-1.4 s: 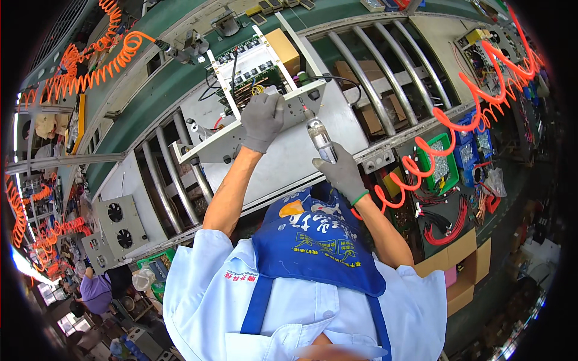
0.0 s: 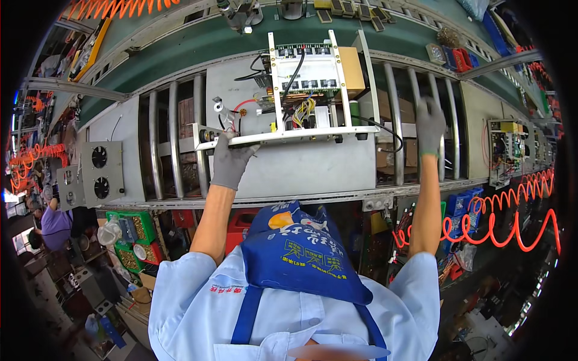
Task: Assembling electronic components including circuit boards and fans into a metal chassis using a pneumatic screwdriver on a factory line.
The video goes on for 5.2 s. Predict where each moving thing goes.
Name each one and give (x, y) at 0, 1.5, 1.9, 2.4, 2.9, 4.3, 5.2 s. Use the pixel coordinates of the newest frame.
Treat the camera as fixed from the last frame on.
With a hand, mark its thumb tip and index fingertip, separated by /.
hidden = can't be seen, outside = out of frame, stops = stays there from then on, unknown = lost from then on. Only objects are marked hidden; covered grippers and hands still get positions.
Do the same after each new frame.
metal chassis with green circuit boards: (294, 97) (300, 163) (295, 156) (298, 154) (312, 131) (441, 126) (441, 126)
grey pallet board: (289, 149) (289, 149) (289, 149) (289, 149) (289, 149) (301, 132) (402, 125)
left hand: (230, 133)/(236, 133) (244, 194)/(250, 184) (233, 175)/(240, 165) (244, 180)/(250, 175) (279, 172)/(277, 167) (218, 174)/(214, 175) (335, 177)/(336, 175)
right hand: (419, 105)/(423, 100) (371, 202)/(378, 178) (361, 193)/(375, 163) (383, 99)/(381, 117) (374, 52)/(372, 69) (324, 181)/(325, 184) (344, 201)/(343, 202)

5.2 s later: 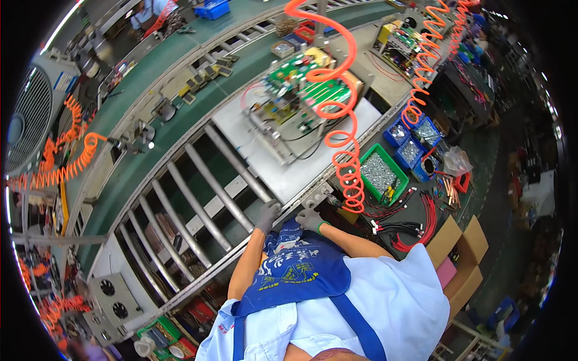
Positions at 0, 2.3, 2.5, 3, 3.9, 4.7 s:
grey pallet board: (294, 126) (302, 118) stops
metal chassis with two black fans: (115, 302) (170, 255) (195, 233) (204, 222) (201, 225) (222, 234)
grey pallet board: (117, 280) (167, 233) (186, 212) (204, 198) stops
left hand: (276, 206)/(277, 204) (187, 255)/(183, 251) (187, 251)/(175, 251) (180, 264)/(182, 263) (153, 260)/(158, 263) (163, 230)/(170, 233)
right hand: (296, 218)/(298, 220) (231, 253)/(223, 236) (256, 229)/(260, 220) (275, 213)/(280, 206) (252, 194)/(264, 187) (247, 217)/(248, 210)

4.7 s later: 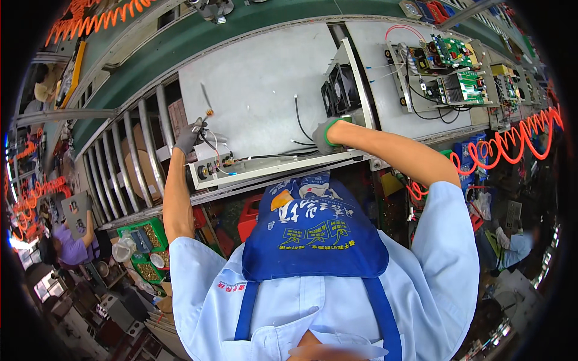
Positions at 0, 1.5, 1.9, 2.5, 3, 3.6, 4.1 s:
metal chassis with two black fans: (284, 153) (313, 140) (282, 142) stops
yellow-handled metal file: hidden (441, 194) (436, 190) (444, 198) (341, 185) (339, 178) (337, 177)
left hand: (199, 119)/(204, 125) (307, 102)/(307, 98) (287, 95)/(290, 85) (340, 163)/(342, 157) (338, 157)/(340, 158) (336, 150)/(338, 154) (332, 159)/(330, 153)
right hand: (322, 148)/(324, 140) (366, 206)/(365, 206) (428, 188)/(437, 194) (434, 195)/(434, 195) (336, 192)/(341, 187) (334, 186)/(338, 182) (327, 182)/(334, 184)

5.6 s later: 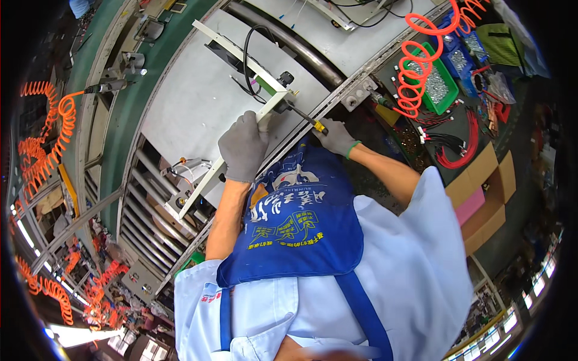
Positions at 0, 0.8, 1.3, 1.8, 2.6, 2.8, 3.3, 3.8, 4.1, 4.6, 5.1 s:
yellow-handled metal file: (319, 127) (344, 146) (394, 160) hidden hidden hidden hidden hidden hidden hidden hidden
yellow insulation sheet: hidden hidden hidden hidden hidden hidden hidden hidden (392, 114) (371, 132) (339, 160)
left hand: (268, 116)/(252, 127) (281, 124)/(275, 111) (334, 133)/(337, 130) (293, 168)/(298, 167) (264, 244)/(267, 243) (259, 250)/(265, 251) (249, 243)/(252, 241) (286, 218)/(289, 216) (286, 226)/(287, 226) (301, 221)/(300, 220) (322, 180)/(312, 163)
right hand: (314, 133)/(318, 129) (345, 161)/(346, 154) (395, 174)/(392, 167) (436, 99)/(436, 103) (441, 91)/(445, 100) (417, 113)/(424, 117) (385, 140)/(389, 138) (385, 159)/(389, 158) (387, 127)/(396, 126) (390, 120)/(393, 119) (361, 152)/(356, 148)

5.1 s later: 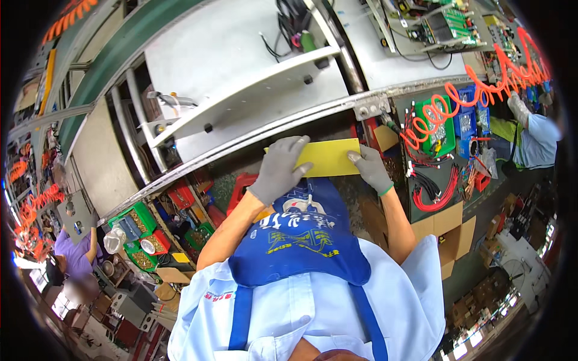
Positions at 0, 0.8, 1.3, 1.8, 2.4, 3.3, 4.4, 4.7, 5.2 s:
metal chassis with two black fans: (248, 90) (254, 92) (246, 110) (250, 110) (246, 105) (244, 101) (229, 78) stops
yellow insulation sheet: (321, 158) (235, 67) (262, 112) (272, 111) (270, 104) (229, 94) hidden hidden hidden
left hand: (304, 163)/(302, 142) (199, 67)/(201, 61) (240, 107)/(242, 106) (253, 110)/(253, 109) (254, 105)/(253, 105) (171, 117)/(164, 112) (145, 233)/(142, 231) (137, 225)/(136, 221) (138, 221)/(139, 219)
right hand: (351, 154)/(346, 149) (333, 54)/(335, 50) (325, 70)/(327, 57) (324, 71)/(328, 55) (327, 63)/(323, 46) (335, 58)/(331, 43) (300, 113)/(300, 113) (231, 143)/(237, 139) (123, 202)/(123, 197)

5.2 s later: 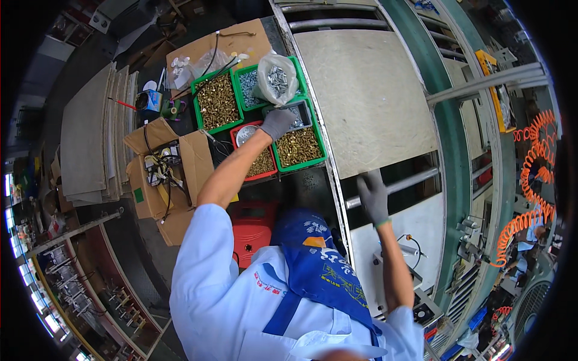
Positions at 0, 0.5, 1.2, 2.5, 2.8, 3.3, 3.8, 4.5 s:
bunch of small silver fasteners: (293, 117) (289, 120) (283, 124) (315, 163) (343, 228) (350, 256) (359, 265) hidden
bunch of silver screws: (277, 79) (276, 77) (278, 77) (328, 155) (364, 261) (362, 272) (363, 280) (365, 273)
left hand: (288, 119)/(289, 119) (294, 122)/(292, 121) (287, 123)/(287, 121) (320, 163)/(321, 160) (347, 228)/(345, 228) (352, 259)/(350, 257) (360, 267)/(358, 266) (352, 253)/(356, 248)
right hand: (361, 182)/(362, 176) (275, 87)/(277, 87) (277, 78)/(275, 77) (329, 156)/(329, 151) (362, 258)/(363, 255) (363, 274)/(365, 270) (365, 283)/(366, 279) (364, 282)/(368, 280)

